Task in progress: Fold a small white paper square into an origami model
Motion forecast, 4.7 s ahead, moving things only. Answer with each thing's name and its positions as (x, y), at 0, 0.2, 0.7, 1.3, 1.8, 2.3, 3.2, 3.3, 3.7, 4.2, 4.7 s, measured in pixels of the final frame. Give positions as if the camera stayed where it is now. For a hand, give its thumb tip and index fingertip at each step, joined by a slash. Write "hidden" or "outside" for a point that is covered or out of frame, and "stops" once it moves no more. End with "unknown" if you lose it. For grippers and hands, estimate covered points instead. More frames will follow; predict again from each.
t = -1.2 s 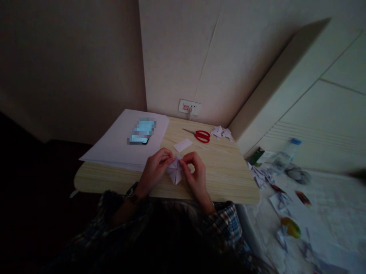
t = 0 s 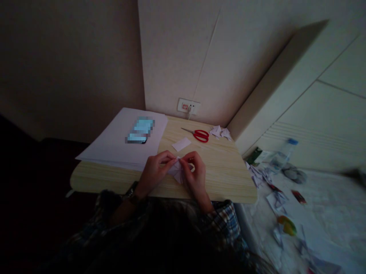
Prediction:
left hand: (179, 160)/(176, 163) (178, 159)/(175, 164) (176, 158)/(176, 164) (175, 159)/(176, 163) (172, 157)/(172, 160) (171, 156)/(170, 161) (171, 156)/(172, 160) stops
right hand: (181, 160)/(183, 163) (181, 160)/(182, 163) (181, 159)/(181, 160) (180, 160)/(183, 167) (177, 161)/(179, 168) stops

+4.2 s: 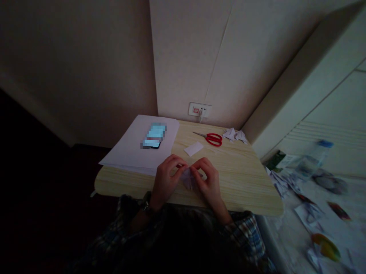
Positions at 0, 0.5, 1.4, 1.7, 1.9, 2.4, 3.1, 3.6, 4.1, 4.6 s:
folded white origami paper: (188, 177) (187, 176) (188, 176) (187, 178) (187, 175) (185, 168) (185, 163) (187, 165) (186, 168) (187, 168)
left hand: (187, 165)/(188, 169) (186, 164)/(188, 169) (187, 164)/(188, 168) (187, 165)/(186, 169) (185, 163)/(184, 167) (180, 158)/(178, 160) (185, 163)/(182, 164) (188, 166)/(186, 166) (189, 170)/(187, 171) (189, 170)/(188, 168)
right hand: (192, 167)/(192, 175) (191, 167)/(192, 175) (191, 166)/(191, 174) (193, 165)/(193, 175) (189, 167)/(190, 173) (186, 170)/(185, 168) (191, 166)/(190, 168) (193, 166)/(191, 172) (194, 165)/(191, 172) (195, 164)/(194, 171)

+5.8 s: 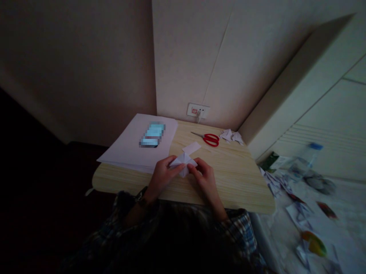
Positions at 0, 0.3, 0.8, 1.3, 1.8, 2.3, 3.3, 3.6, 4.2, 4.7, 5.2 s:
folded white origami paper: (184, 163) (184, 164) (183, 163) (182, 162) (181, 163) (187, 160) (182, 161) (182, 164) (183, 170) stops
left hand: (186, 164)/(183, 165) (186, 165)/(184, 166) (185, 164)/(182, 165) (184, 162)/(175, 152) (179, 158)/(180, 159) (185, 163)/(180, 159) (185, 163)/(180, 155) (186, 166)/(184, 163) (187, 168)/(188, 167) (177, 161)/(179, 161) (183, 161)/(181, 170)
right hand: (188, 165)/(188, 169) (188, 165)/(188, 170) (188, 164)/(189, 168) (197, 163)/(196, 155) (190, 167)/(186, 163) (197, 162)/(195, 170) (188, 166)/(190, 173) (188, 166)/(187, 168) (190, 166)/(189, 168) (192, 167)/(186, 166) (192, 166)/(188, 168)

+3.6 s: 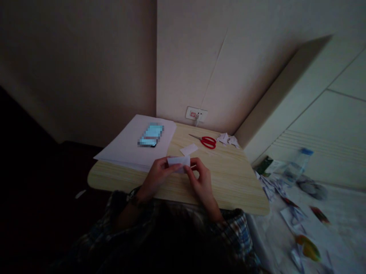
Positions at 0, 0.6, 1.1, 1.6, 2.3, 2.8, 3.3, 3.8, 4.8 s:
folded white origami paper: (179, 164) (180, 170) (181, 170) (180, 170) (182, 171) (180, 170) (181, 170) (181, 167) (181, 173)
left hand: (183, 165)/(181, 163) (184, 168)/(185, 167) (174, 161)/(177, 161) (180, 161)/(178, 170) (185, 169)/(185, 168) (184, 169)/(183, 166) (184, 169)/(182, 162) (183, 168)/(180, 158) (186, 172)/(184, 172)
right hand: (185, 166)/(185, 167) (188, 165)/(187, 167) (190, 167)/(183, 165) (190, 166)/(186, 168) (189, 163)/(191, 169) (184, 168)/(185, 173) (185, 168)/(188, 177) stops

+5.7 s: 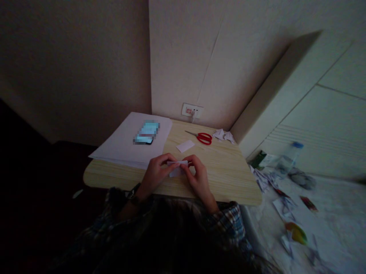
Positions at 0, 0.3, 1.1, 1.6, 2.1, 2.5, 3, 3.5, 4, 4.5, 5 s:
left hand: (180, 163)/(177, 166) (178, 161)/(175, 160) (180, 162)/(176, 161) (181, 166)/(178, 159) (180, 163)/(177, 163) (177, 159)/(176, 163) (174, 158)/(175, 162) stops

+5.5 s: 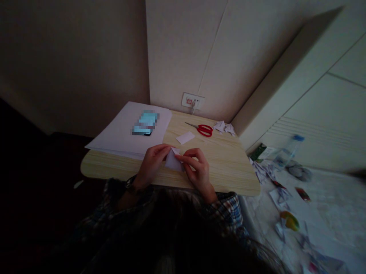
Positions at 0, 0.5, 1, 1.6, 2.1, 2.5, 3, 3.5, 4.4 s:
left hand: (171, 148)/(176, 151) (173, 147)/(178, 151) (176, 150)/(179, 152) (175, 149)/(179, 152) (177, 150)/(175, 149) (182, 154)/(178, 154) stops
right hand: (185, 160)/(173, 157) (184, 160)/(174, 156) (184, 161)/(173, 156) (179, 158)/(178, 159) (178, 159)/(180, 162) (181, 155)/(182, 158) stops

